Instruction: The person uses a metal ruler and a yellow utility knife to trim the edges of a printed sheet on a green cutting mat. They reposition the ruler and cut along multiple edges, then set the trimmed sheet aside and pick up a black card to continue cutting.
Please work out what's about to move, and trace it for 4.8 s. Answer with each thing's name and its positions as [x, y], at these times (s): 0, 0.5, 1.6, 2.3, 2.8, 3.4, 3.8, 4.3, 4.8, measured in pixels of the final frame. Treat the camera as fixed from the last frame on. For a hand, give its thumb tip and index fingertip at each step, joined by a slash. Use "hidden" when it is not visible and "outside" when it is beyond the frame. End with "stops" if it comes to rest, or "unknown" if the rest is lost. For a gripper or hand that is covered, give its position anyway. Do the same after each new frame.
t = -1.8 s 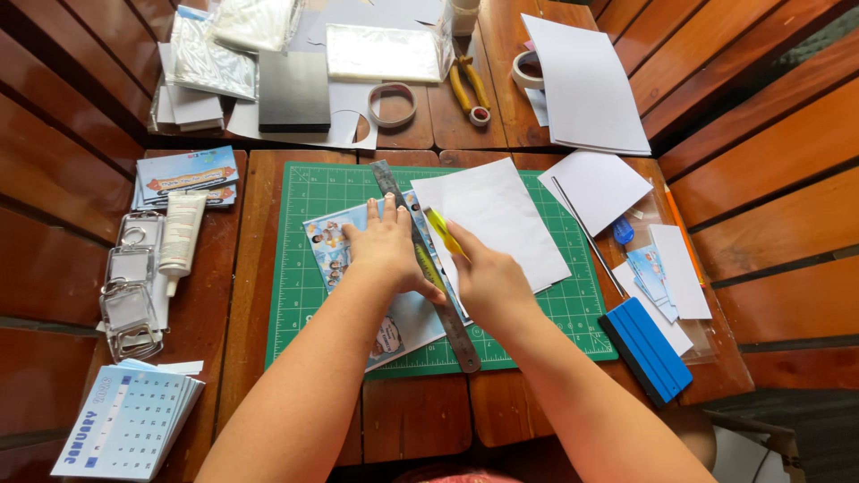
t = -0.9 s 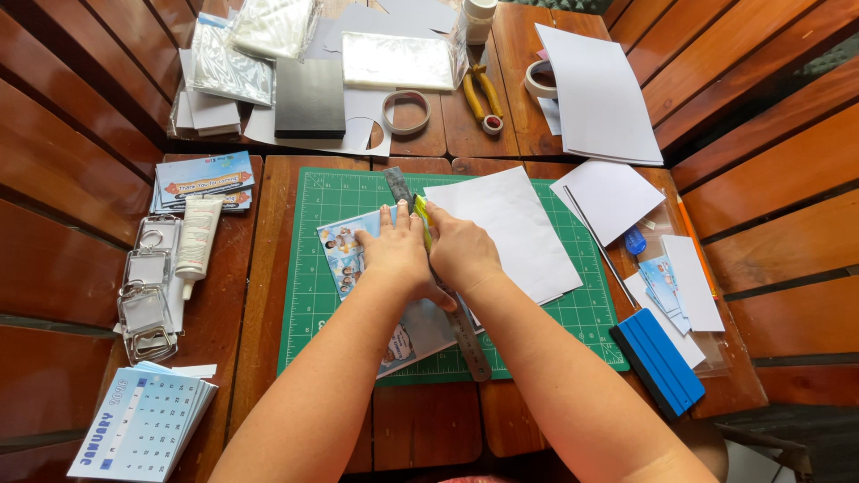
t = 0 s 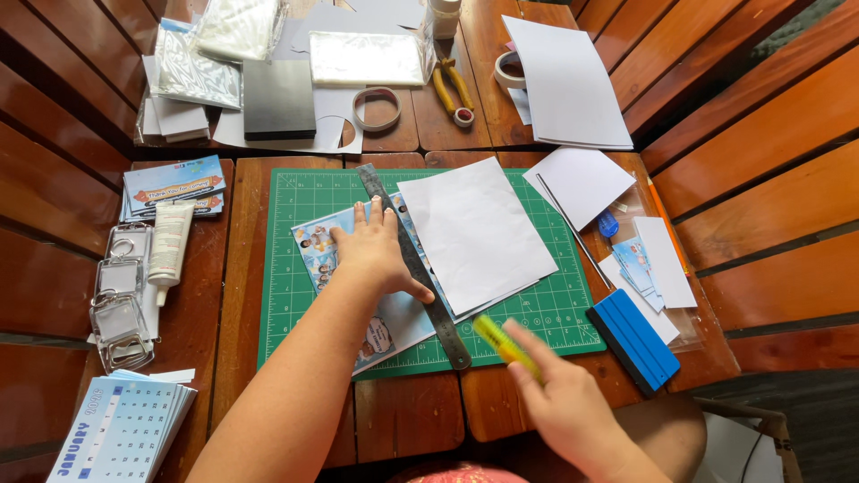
yellow utility knife: [506, 346] [613, 330] [550, 224] [526, 216] [526, 210] [569, 145] [507, 255] [628, 202] [732, 265]
metal ruler: [415, 266] [415, 266] [403, 253] [402, 258] [402, 257] [405, 253] [401, 253] [404, 252] [411, 274]
large white backing paper: [476, 233] [476, 233] [477, 233] [461, 226] [464, 227] [509, 144] [468, 239] [560, 211] [675, 209]
black magnetic sheet with printed front: [409, 235] [409, 235] [409, 235] [482, 309] [485, 306] [537, 187] [517, 208] [492, 235] [495, 218]
left hand: [435, 303]/[388, 210] [424, 306]/[384, 214] [412, 273]/[426, 239] [417, 274]/[407, 228] [423, 276]/[411, 237] [427, 264]/[406, 228] [413, 255]/[398, 234] [431, 258]/[384, 227] [437, 295]/[407, 232]
right hand: [517, 368]/[509, 321] [638, 324]/[589, 357] [521, 254]/[559, 233] [507, 264]/[530, 239] [511, 251]/[529, 233] [555, 176]/[564, 166] [545, 242]/[533, 250] [620, 218]/[621, 220] [677, 270]/[682, 273]

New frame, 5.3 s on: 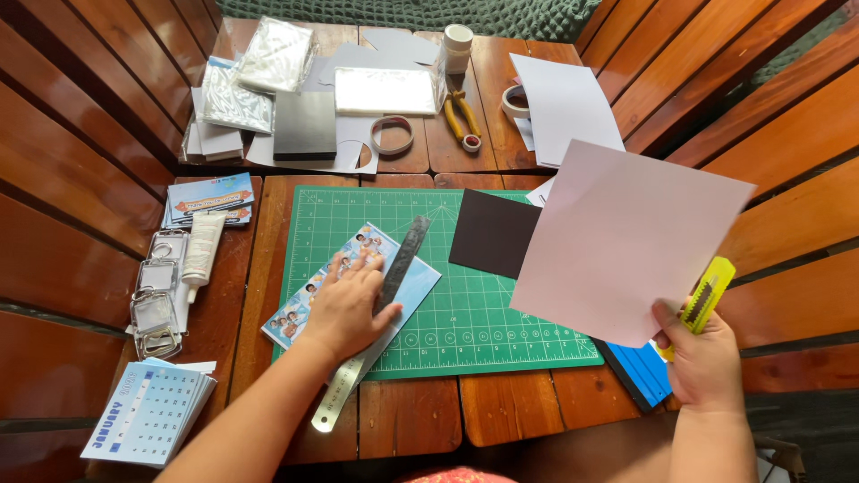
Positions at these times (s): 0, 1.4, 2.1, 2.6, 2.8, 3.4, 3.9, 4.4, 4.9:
yellow utility knife: [702, 301] [644, 193] [594, 208] [559, 216] [599, 187] [690, 140] [697, 144] [665, 241] [590, 224]
metal ruler: [374, 319] [357, 308] [358, 311] [359, 311] [358, 311] [359, 297] [360, 300] [360, 312] [362, 316]
large white backing paper: [625, 241] [536, 231] [536, 231] [496, 239] [510, 224] [615, 130] [612, 138] [610, 146] [610, 146]
black magnetic sheet with printed front: [497, 235] [497, 235] [497, 235] [497, 235] [497, 235] [497, 235] [497, 235] [497, 235] [541, 237]
small white card: hidden [596, 196] [561, 236] [535, 253] [558, 217] [653, 122] [648, 116] [600, 249] [510, 254]
left hand: [402, 307]/[377, 303] [381, 295]/[376, 266] [384, 295]/[378, 265] [384, 293]/[379, 264] [385, 294]/[379, 264] [383, 295]/[377, 267] [395, 311]/[377, 263] [396, 318]/[384, 269] [399, 316]/[385, 269]
right hand: [657, 306]/[669, 314] [607, 202]/[630, 211] [572, 238]/[579, 236] [540, 255]/[553, 239] [567, 227]/[583, 207] [642, 152]/[656, 152] [659, 149]/[672, 147] [612, 256]/[631, 247] [581, 243]/[597, 233]

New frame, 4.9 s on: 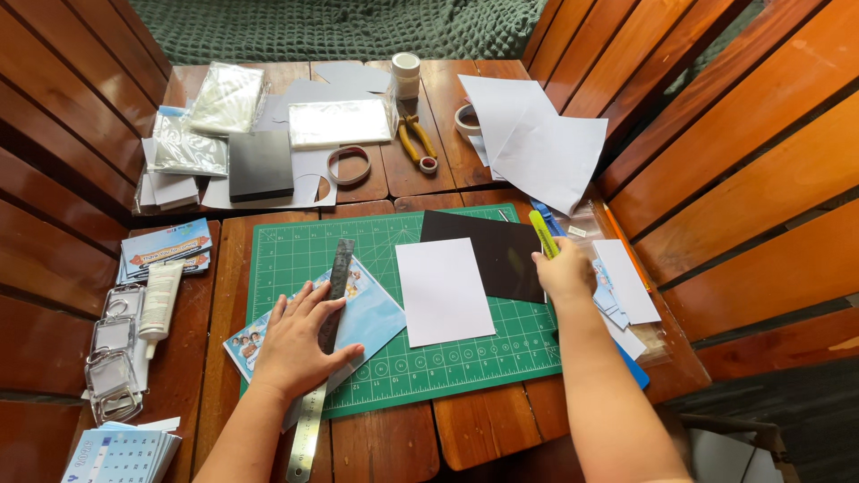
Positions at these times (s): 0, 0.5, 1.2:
black magnetic sheet with printed front: [494, 254] [482, 253] [472, 226]
right hand: [537, 254]/[552, 242] [528, 243]/[544, 243] [529, 227]/[533, 240]

